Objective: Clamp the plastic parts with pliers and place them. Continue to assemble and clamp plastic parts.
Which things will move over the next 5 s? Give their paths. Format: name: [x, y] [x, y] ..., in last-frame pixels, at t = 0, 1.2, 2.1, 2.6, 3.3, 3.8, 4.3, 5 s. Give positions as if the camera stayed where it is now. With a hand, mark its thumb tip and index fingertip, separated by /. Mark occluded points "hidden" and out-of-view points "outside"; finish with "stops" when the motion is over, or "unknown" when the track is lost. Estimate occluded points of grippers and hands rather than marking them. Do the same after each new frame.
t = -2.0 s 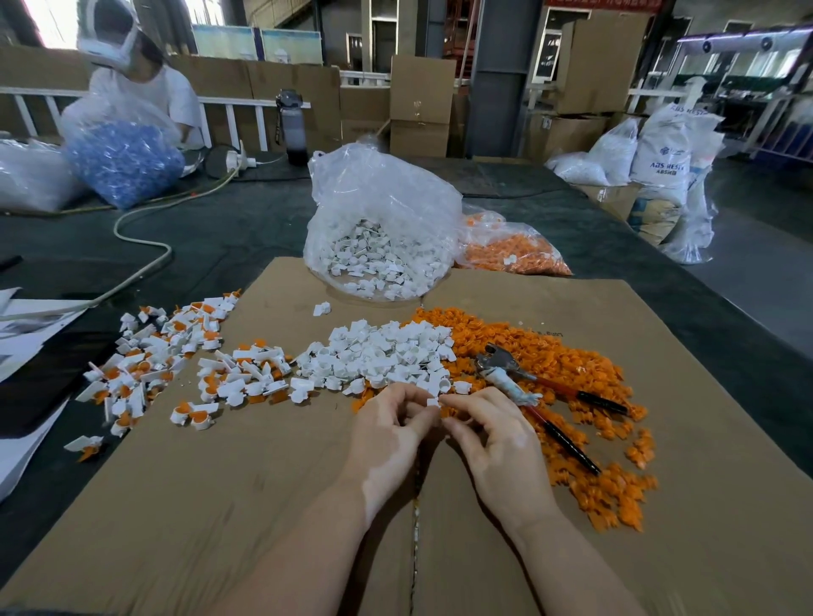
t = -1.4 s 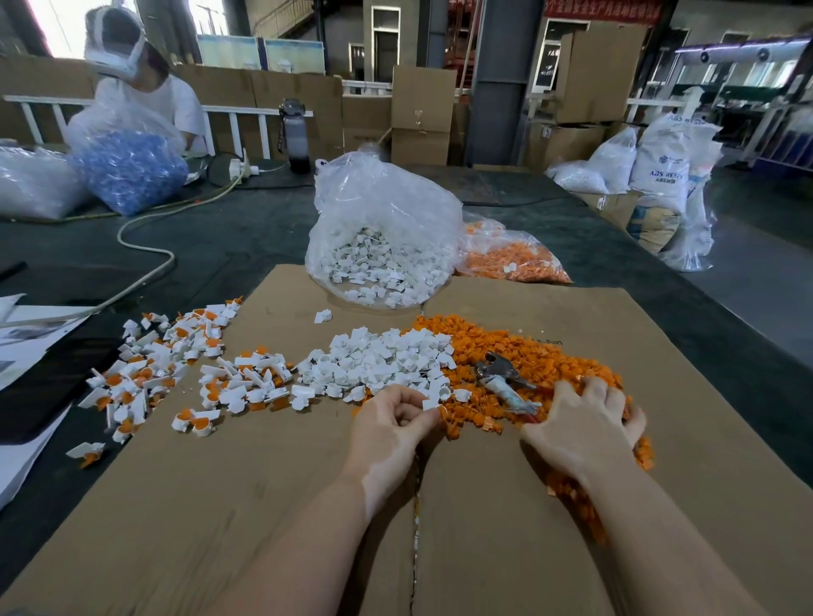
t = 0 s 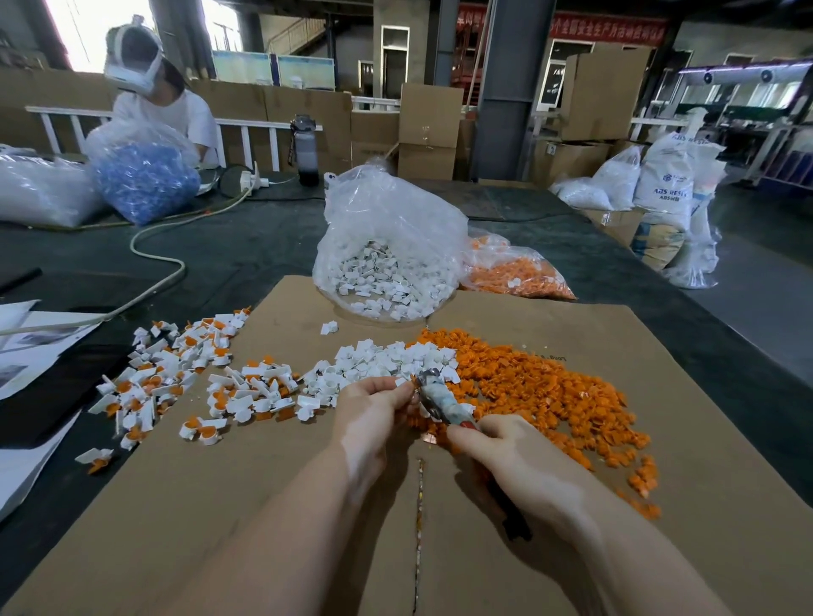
pliers with red and black handles: [460, 422] [536, 418] stops
small white and orange plastic part: [409, 384] [437, 431] [306, 388] hidden hidden hidden hidden hidden
small white plastic part: hidden hidden hidden hidden [378, 414] [436, 427] [443, 441] [455, 449]
left hand: [412, 387]/[410, 384] [426, 412]/[440, 406] [324, 378]/[329, 376] [313, 383]/[317, 367] [384, 415]/[382, 400] [442, 426]/[439, 413] [444, 426]/[450, 422] [463, 453]/[468, 430]
right hand: [441, 419]/[472, 456] [456, 438]/[451, 413] [452, 438]/[454, 434] [463, 442]/[457, 435] [451, 459]/[458, 455] [471, 448]/[456, 435] [469, 452]/[460, 437] [471, 437]/[466, 438]

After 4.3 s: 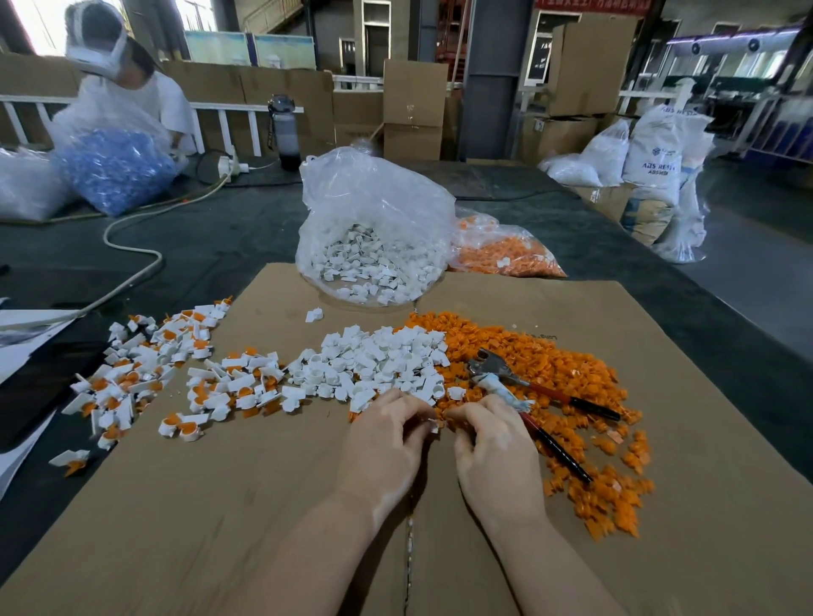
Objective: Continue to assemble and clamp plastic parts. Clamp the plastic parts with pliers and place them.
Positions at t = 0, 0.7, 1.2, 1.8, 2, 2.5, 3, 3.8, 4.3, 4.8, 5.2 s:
pliers with red and black handles: [526, 399] [526, 399] [526, 399] [526, 399] [526, 399] [526, 399] [526, 399] [526, 399] [526, 399] [513, 392] [450, 389]
small white plastic part: [433, 425] [445, 433] [445, 446] [437, 424] [426, 412] [423, 412] [435, 422] [420, 416] [417, 408] [416, 395] [399, 357]
left hand: [434, 411]/[440, 407] [454, 437]/[458, 414] [449, 439]/[459, 396] [438, 414]/[443, 416] [426, 415]/[428, 415] [419, 417]/[421, 411] [432, 420]/[439, 426] [419, 417]/[432, 404] [428, 409]/[426, 400] [422, 394]/[420, 386] [402, 359]/[402, 355]
right hand: [460, 435]/[451, 421] [461, 420]/[457, 421] [461, 416]/[457, 416] [459, 406]/[457, 404] [443, 412]/[442, 414] [437, 428]/[453, 446] [442, 433]/[458, 452] [431, 422]/[424, 401] [438, 416]/[445, 388] [506, 399]/[539, 381] [441, 392]/[466, 422]

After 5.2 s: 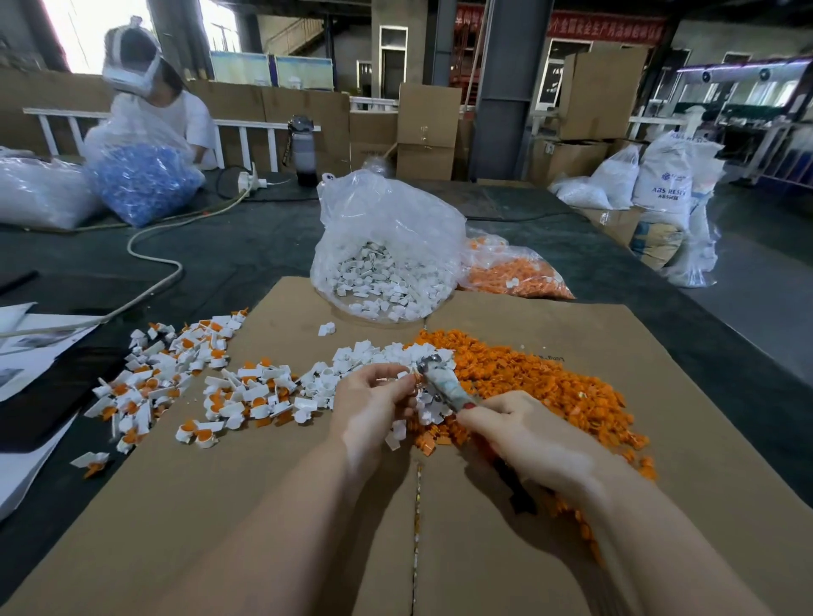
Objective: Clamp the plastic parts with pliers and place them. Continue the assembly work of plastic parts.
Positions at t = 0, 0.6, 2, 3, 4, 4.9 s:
pliers with red and black handles: [460, 406] [454, 419] [519, 419] stops
small white plastic part: [409, 373] [399, 380] [429, 438] [401, 431] hidden hidden
left hand: [412, 376]/[412, 371] [401, 382]/[402, 378] [423, 423]/[434, 419] [418, 431]/[421, 414] [396, 415]/[412, 402] [435, 433]/[443, 417]
right hand: [450, 409]/[473, 440] [447, 429]/[474, 447] [435, 448]/[434, 441] [448, 443]/[447, 434] [429, 461]/[421, 444] [449, 452]/[447, 446]

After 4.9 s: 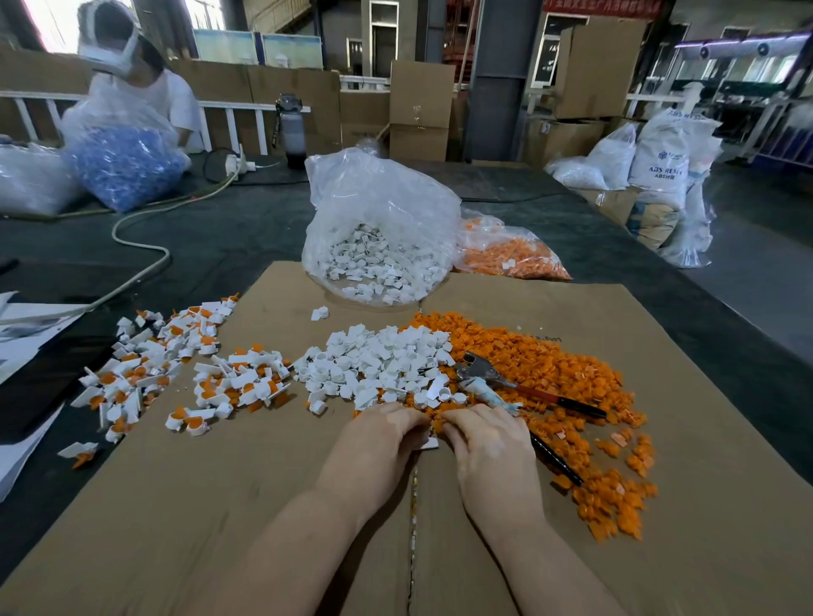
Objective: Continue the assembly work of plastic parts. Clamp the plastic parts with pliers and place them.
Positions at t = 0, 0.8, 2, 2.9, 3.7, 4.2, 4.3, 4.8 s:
pliers with red and black handles: [516, 400] [516, 400] [516, 400] [502, 397] [463, 398] [458, 402] [459, 403] [461, 412]
small white plastic part: hidden [430, 408] [425, 416] [422, 407] [404, 372] stops
left hand: [431, 416]/[440, 399] [430, 411]/[438, 412] [423, 414]/[431, 402] [427, 407]/[429, 399] [412, 371]/[413, 370] stops
right hand: [447, 434]/[444, 429] [450, 422]/[448, 421] [433, 428]/[427, 405] [499, 401]/[534, 362] [453, 408]/[467, 440] [448, 415]/[460, 434] [448, 416]/[459, 436] [447, 420]/[471, 437]

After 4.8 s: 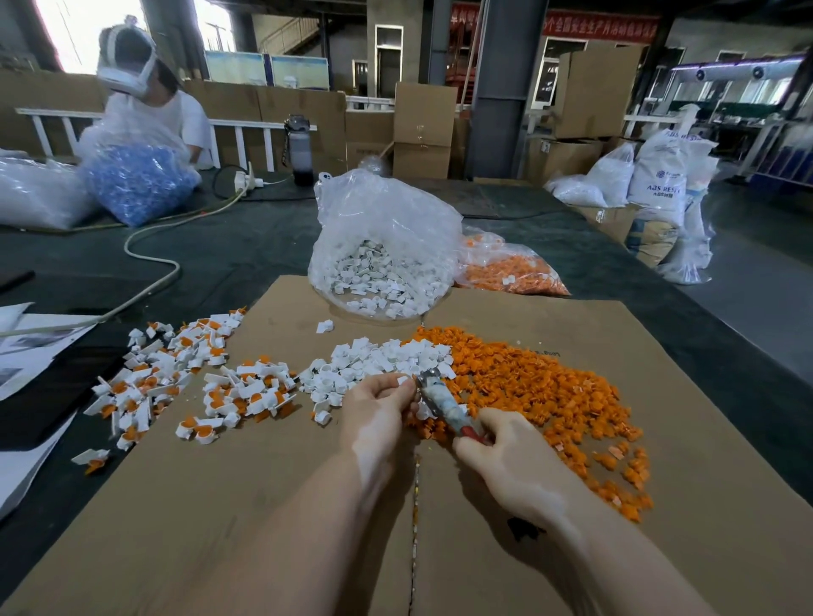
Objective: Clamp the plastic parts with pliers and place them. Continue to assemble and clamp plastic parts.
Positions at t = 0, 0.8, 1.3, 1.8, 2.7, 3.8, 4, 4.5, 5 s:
pliers with red and black handles: [461, 423] [515, 411] stops
small white plastic part: [405, 380] [429, 422] [429, 429] [427, 439] [429, 437] [429, 436] [426, 439] [410, 420] hidden
left hand: [411, 381]/[414, 380] [419, 406]/[432, 397] [437, 440]/[437, 409] [441, 444]/[447, 414] [438, 442]/[442, 411] [436, 443]/[441, 413] [437, 444]/[442, 416] [417, 419]/[426, 397] [267, 385]/[279, 367]
right hand: [448, 431]/[471, 447] [452, 431]/[447, 404] [444, 435]/[441, 426] [434, 443]/[437, 446] [439, 439]/[437, 436] [440, 441]/[438, 439] [436, 444]/[432, 440] [446, 435]/[442, 427] [454, 437]/[450, 432]

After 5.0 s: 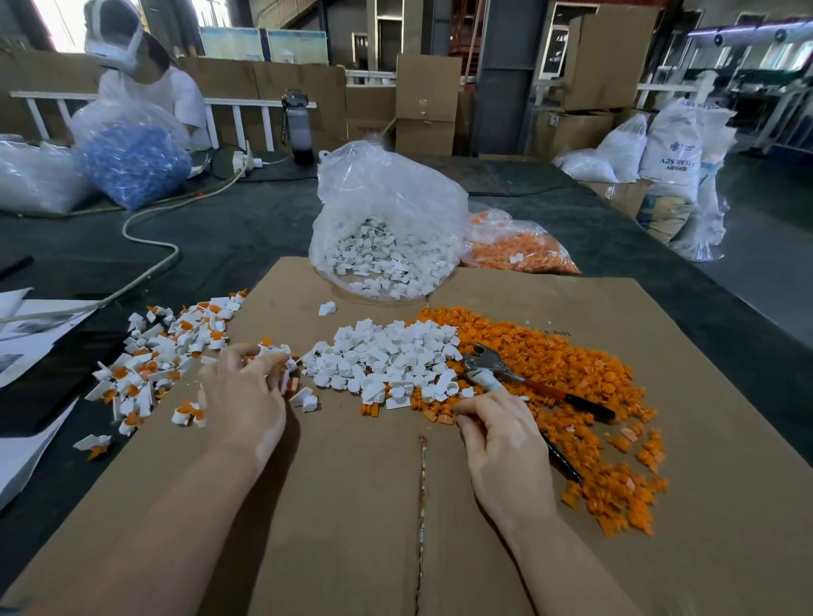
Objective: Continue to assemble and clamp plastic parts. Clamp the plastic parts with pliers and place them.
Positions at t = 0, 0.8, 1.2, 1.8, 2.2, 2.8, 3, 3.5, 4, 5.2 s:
pliers with red and black handles: [526, 392] [526, 392] [526, 392] [526, 392] [526, 392] [526, 392] [526, 392] [526, 392] [526, 392] [470, 389]
small white plastic part: hidden hidden [382, 387] [445, 414] [433, 400] [442, 413] [436, 405] [435, 409] [434, 405] [414, 354]
left hand: [268, 369]/[281, 350] [379, 384]/[373, 362] [381, 380]/[382, 371] [453, 410]/[456, 409] [435, 398]/[436, 393] [440, 417]/[446, 408] [430, 411]/[437, 398] [433, 414]/[443, 399] [438, 411]/[443, 402] [414, 355]/[411, 349]
right hand: [461, 420]/[457, 414] [459, 439]/[470, 421] [467, 423]/[464, 410] [464, 410]/[463, 409] [458, 408]/[459, 414] [451, 423]/[464, 441] [441, 419]/[451, 428] [447, 415]/[437, 390] [445, 415]/[438, 397] [458, 398]/[463, 424]

